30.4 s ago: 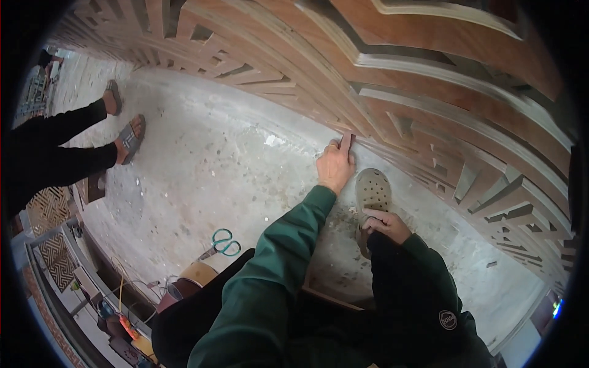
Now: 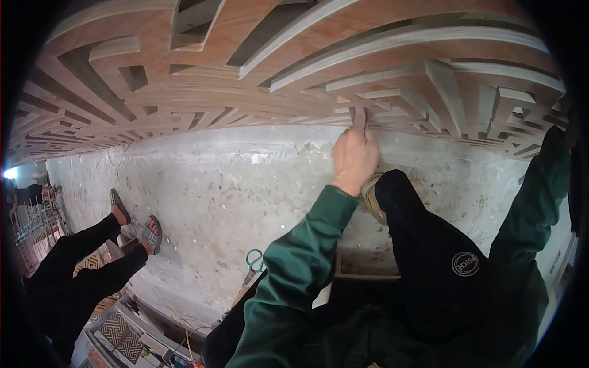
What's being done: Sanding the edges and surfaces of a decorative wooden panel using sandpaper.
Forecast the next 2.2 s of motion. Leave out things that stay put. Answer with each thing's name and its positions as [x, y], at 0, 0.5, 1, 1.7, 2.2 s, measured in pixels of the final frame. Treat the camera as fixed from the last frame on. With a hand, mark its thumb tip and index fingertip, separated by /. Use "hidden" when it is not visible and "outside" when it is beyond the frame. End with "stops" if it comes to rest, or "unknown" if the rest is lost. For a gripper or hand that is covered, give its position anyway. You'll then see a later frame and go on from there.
narrow folded sandpaper strip: [359, 118] [339, 119] [275, 163] hidden hidden
wider reddish sandpaper piece: hidden hidden hidden [431, 147] [444, 153]
left hand: [364, 131]/[364, 107] [345, 133]/[341, 107] [272, 185]/[272, 177] [283, 306]/[214, 234] [219, 222]/[205, 201]

